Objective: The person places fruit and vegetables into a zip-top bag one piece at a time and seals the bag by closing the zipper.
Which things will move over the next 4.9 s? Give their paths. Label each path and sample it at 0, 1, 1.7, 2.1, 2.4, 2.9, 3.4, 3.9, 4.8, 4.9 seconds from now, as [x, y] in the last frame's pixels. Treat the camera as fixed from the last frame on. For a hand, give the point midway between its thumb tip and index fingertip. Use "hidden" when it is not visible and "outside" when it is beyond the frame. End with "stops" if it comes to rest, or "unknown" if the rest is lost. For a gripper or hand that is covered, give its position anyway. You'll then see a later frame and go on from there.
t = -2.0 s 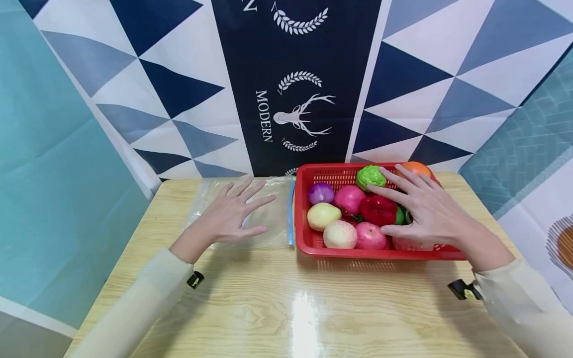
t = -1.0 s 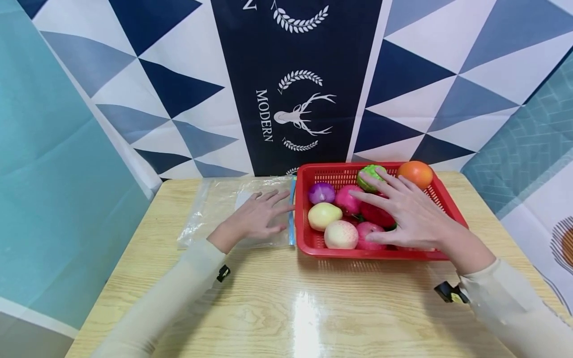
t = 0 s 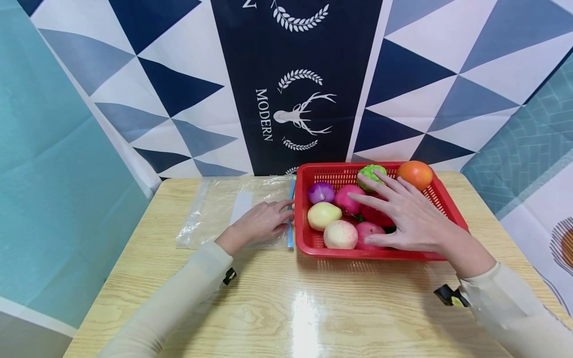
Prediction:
clear zip-top bag with blue zipper: [239, 212] [233, 213] [236, 206] [242, 205] [246, 204] [255, 205] [263, 207] [274, 208] [278, 214] [279, 216]
left hand: [301, 222] [285, 220] [278, 208] [282, 206] [283, 205] [288, 206] [294, 206] [304, 208] [292, 209] [286, 208]
right hand: [368, 219] [365, 219] [364, 218] [362, 219] [358, 219] [345, 219] [335, 221] [322, 213] [337, 211] [342, 211]

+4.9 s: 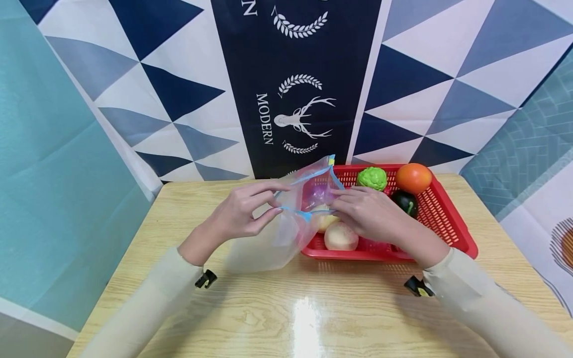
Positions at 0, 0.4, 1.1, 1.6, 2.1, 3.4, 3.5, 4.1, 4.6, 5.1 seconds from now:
clear zip-top bag with blue zipper: [280, 219] [279, 222] [276, 224] [275, 231] [276, 233] [268, 224] [268, 224] [272, 225] stops
left hand: [287, 211] [287, 214] [308, 210] [292, 215] [281, 210] [284, 210] [285, 211] [290, 213] stops
right hand: [342, 213] [347, 216] [339, 221] [342, 223] [344, 221] [367, 209] [370, 210] [381, 219] [382, 217] [379, 208]

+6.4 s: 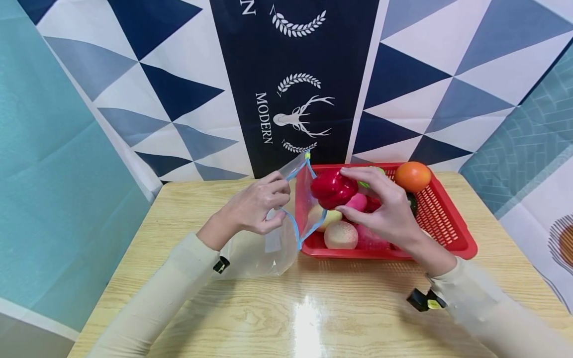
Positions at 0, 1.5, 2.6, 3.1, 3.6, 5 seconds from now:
dark red bell pepper: [334, 189] [301, 213] [268, 230] [267, 224] stops
right hand: [352, 191] [319, 218] [339, 207] [365, 188] [372, 177] [372, 183]

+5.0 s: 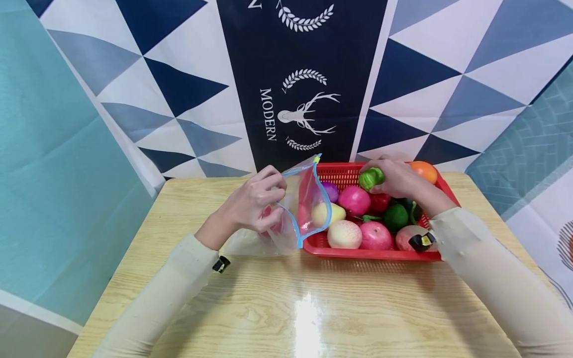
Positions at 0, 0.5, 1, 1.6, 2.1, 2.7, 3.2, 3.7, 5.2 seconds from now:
dark red bell pepper: [269, 220] [270, 219] [270, 220] [270, 220] [271, 220] [271, 220] [269, 220] [263, 230] hidden
light green leafy vegetable: [372, 178] [376, 176] [369, 180] [355, 181] [344, 186] [320, 208] [296, 210] [278, 221] [281, 224]
right hand: [377, 182] [379, 179] [371, 182] [361, 183] [352, 190] [328, 213] [324, 213] [330, 211] [379, 185]

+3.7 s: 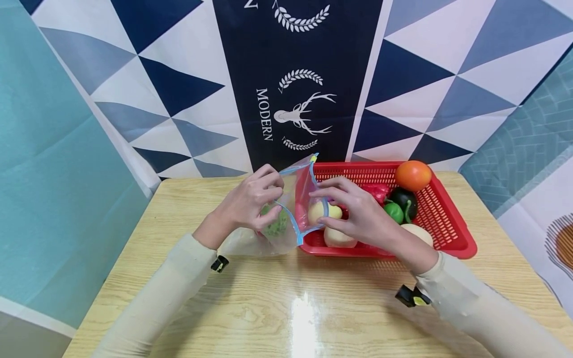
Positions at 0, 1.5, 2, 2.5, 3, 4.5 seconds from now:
round orange fruit: [414, 176] [414, 176] [414, 176] [411, 174] [407, 173] [380, 175]
right hand: [326, 210] [375, 184] [393, 178] [405, 175] [406, 177] [377, 172]

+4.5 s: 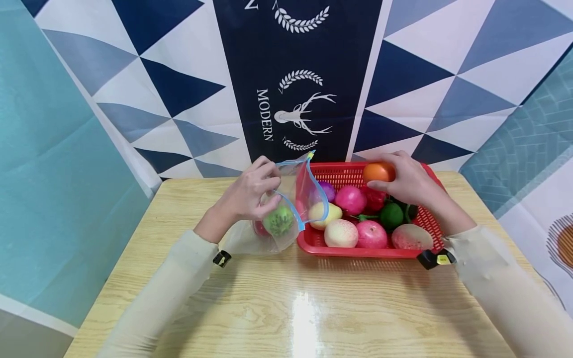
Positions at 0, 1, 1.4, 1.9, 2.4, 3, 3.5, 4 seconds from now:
clear zip-top bag with blue zipper: [275, 207] [275, 207] [275, 208] [276, 208] [276, 207] [273, 192] [280, 184] [263, 173]
dark red bell pepper: [261, 227] [262, 227] [261, 228] [260, 229] [260, 228] [247, 217] [261, 213] [246, 206]
light green leafy vegetable: [278, 219] [278, 219] [278, 220] [278, 225] [278, 225] [263, 218] [270, 224] [252, 217]
round orange fruit: [379, 174] [337, 186] [317, 192] [293, 201] [293, 201] [281, 199] [287, 201] [271, 193]
left hand: [284, 194] [285, 194] [287, 196] [289, 199] [288, 197] [264, 174] [253, 161] [233, 140]
right hand: [377, 172] [335, 187] [319, 195] [321, 189] [327, 197] [329, 168] [331, 149] [317, 138]

